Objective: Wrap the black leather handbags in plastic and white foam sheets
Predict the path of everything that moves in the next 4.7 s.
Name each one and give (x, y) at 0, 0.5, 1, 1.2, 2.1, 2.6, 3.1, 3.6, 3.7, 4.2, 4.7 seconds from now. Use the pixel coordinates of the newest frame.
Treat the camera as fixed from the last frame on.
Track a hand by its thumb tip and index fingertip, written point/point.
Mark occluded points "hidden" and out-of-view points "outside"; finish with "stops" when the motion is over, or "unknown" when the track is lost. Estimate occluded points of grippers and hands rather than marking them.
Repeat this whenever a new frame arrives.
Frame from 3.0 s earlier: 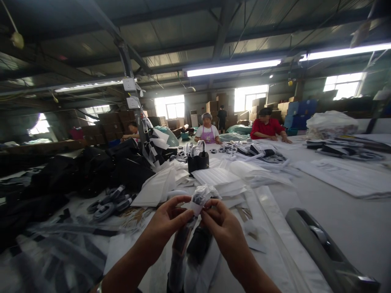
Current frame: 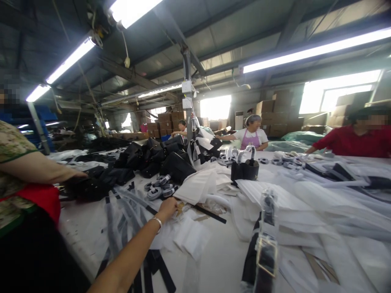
brown hang tag with string: (179, 208) (177, 204) (196, 209) (218, 273) outside outside outside outside outside hidden hidden
left hand: (181, 206)/(180, 201) (178, 181)/(177, 179) (198, 174)/(202, 168) (229, 202)/(233, 190) outside/(362, 270) outside (260, 280)/(259, 270) (250, 278)/(248, 282) (239, 270)/(237, 278) outside/(263, 278) outside

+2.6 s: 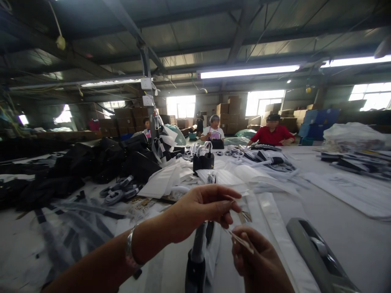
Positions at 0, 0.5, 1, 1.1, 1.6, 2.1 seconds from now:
brown hang tag with string: (242, 242) (236, 272) (224, 262) (222, 265) hidden hidden
left hand: (237, 209)/(242, 200) (199, 228)/(201, 224) (193, 229)/(193, 233) (186, 227)/(186, 233) (197, 238)/(200, 225) (202, 240)/(205, 227)
right hand: (237, 231)/(230, 235) (216, 234)/(214, 245) (205, 237)/(200, 230) (207, 248)/(204, 227) (216, 240)/(217, 243) (204, 237)/(203, 215)

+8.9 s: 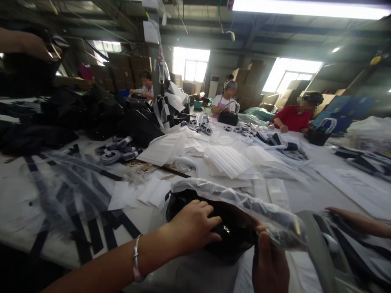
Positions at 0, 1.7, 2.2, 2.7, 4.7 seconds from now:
black leather handbag with plastic-wrapped handle: (220, 225) (209, 216) (208, 222) (214, 229) (205, 219)
left hand: (221, 242)/(223, 223) (235, 269)/(238, 244) (245, 278)/(243, 251) (180, 205)/(186, 205) (184, 236)/(172, 211)
right hand: (261, 234)/(253, 225) (250, 230)/(245, 220) unknown

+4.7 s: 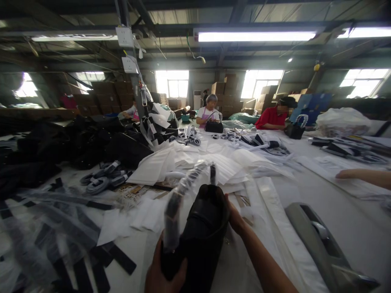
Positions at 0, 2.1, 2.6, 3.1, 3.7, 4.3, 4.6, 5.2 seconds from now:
black leather handbag with plastic-wrapped handle: (200, 232) hidden hidden (201, 238) (201, 240) (201, 239) (200, 244) (194, 246)
clear plastic strap sleeve: hidden (152, 264) (152, 264) (149, 263) (145, 267) outside outside outside
left hand: (180, 255)/(166, 231) (157, 213)/(155, 210) (145, 216)/(144, 212) (139, 228)/(139, 227) (137, 244)/(137, 246) outside outside outside

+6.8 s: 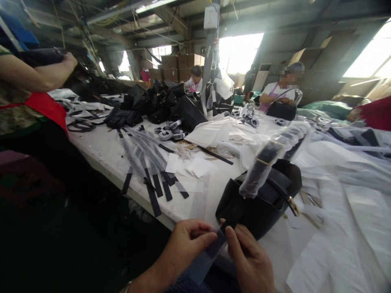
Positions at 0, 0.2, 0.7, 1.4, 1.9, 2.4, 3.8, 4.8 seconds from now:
clear plastic strap sleeve: (205, 257) (221, 239) (223, 234) (226, 233) (231, 229) (222, 247) (229, 241) hidden
left hand: (218, 234)/(215, 231) (229, 219)/(230, 220) (225, 211)/(227, 209) (226, 224)/(228, 222) (229, 235)/(235, 241) unknown
right hand: (228, 230)/(222, 234) (246, 229)/(233, 223) (231, 218)/(230, 221) (231, 212)/(232, 231) (239, 216)/(235, 238) (236, 219)/(237, 241) (245, 215)/(241, 220) outside

